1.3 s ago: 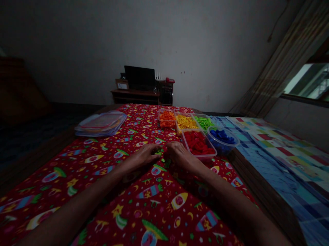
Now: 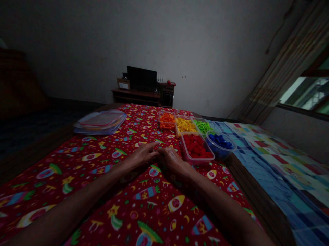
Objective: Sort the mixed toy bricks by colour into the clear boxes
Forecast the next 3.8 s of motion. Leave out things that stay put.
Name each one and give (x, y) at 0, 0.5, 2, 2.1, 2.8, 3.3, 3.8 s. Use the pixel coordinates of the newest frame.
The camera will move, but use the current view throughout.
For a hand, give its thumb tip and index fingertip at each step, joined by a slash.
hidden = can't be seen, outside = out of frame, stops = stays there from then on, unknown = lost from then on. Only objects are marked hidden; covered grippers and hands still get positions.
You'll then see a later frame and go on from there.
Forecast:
left hand: (159, 152)/(161, 148) (155, 147)/(157, 144) (165, 150)/(163, 142) (165, 150)/(163, 144) (148, 146)/(152, 146) stops
right hand: (158, 157)/(156, 159) (175, 140)/(172, 144) (162, 155)/(159, 156) (164, 154)/(163, 156) (168, 169)/(168, 175) (201, 123)/(198, 122) (187, 127)/(184, 129)

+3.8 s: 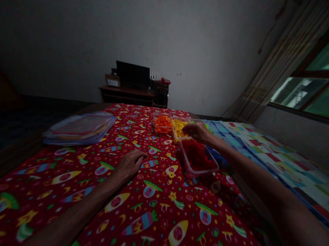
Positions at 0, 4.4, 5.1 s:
clear box of orange bricks: (162, 124) (160, 123) (156, 129)
right hand: (186, 133)/(183, 135) (166, 131)/(164, 131) (165, 131)/(168, 133)

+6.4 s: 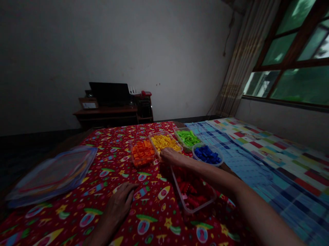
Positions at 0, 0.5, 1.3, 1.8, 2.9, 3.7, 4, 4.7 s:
small clear lid: (56, 171) (56, 171) (56, 171) (56, 171) (56, 171) (56, 171) (57, 171) (153, 176)
left hand: (133, 191)/(138, 187) (133, 191)/(138, 188) (133, 190)/(138, 188) (134, 190)/(138, 187) (134, 191)/(139, 188) (68, 177)/(69, 176) (65, 174)/(68, 174) (139, 202)/(134, 208)
right hand: (163, 158)/(163, 159) (161, 156)/(161, 156) (184, 144)/(182, 141) (199, 163)/(201, 166) (195, 175)/(194, 180) (202, 181)/(199, 179) (203, 181)/(200, 178) (187, 176)/(180, 170)

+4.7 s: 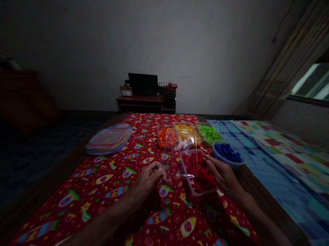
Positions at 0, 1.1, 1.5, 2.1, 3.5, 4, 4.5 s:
small clear lid: (178, 154) (166, 135) (166, 134) (169, 128) (177, 130) (170, 133) (163, 136)
left hand: (166, 169)/(161, 173) (159, 139)/(156, 145) (160, 138)/(157, 144) (150, 129)/(155, 133) (157, 141)/(163, 139) (157, 138)/(160, 138) (159, 131)/(160, 135)
right hand: (207, 162)/(200, 157) (178, 134)/(178, 136) (177, 135)/(177, 134) (177, 129)/(176, 131) (182, 131)/(178, 126) unknown

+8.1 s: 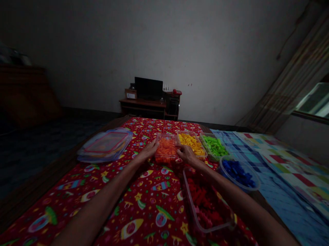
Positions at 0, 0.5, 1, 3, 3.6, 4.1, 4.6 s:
pink-rimmed clip lid: (105, 143) (105, 143) (105, 143) (105, 143) (105, 143) (107, 144) (157, 143)
right hand: (178, 150)/(175, 146) (181, 146)/(177, 142) (181, 145)/(177, 142) (180, 149)/(177, 145) (191, 157)/(185, 153) (200, 165)/(194, 161) (206, 163)/(196, 154)

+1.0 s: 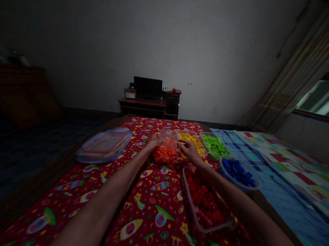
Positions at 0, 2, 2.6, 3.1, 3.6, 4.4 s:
pink-rimmed clip lid: (104, 143) (104, 143) (104, 143) (105, 144) (156, 143) (207, 196)
right hand: (180, 144)/(176, 142) (179, 149)/(177, 144) (190, 156)/(185, 153) (200, 164)/(193, 160) (206, 162)/(195, 154) (222, 182)/(215, 183)

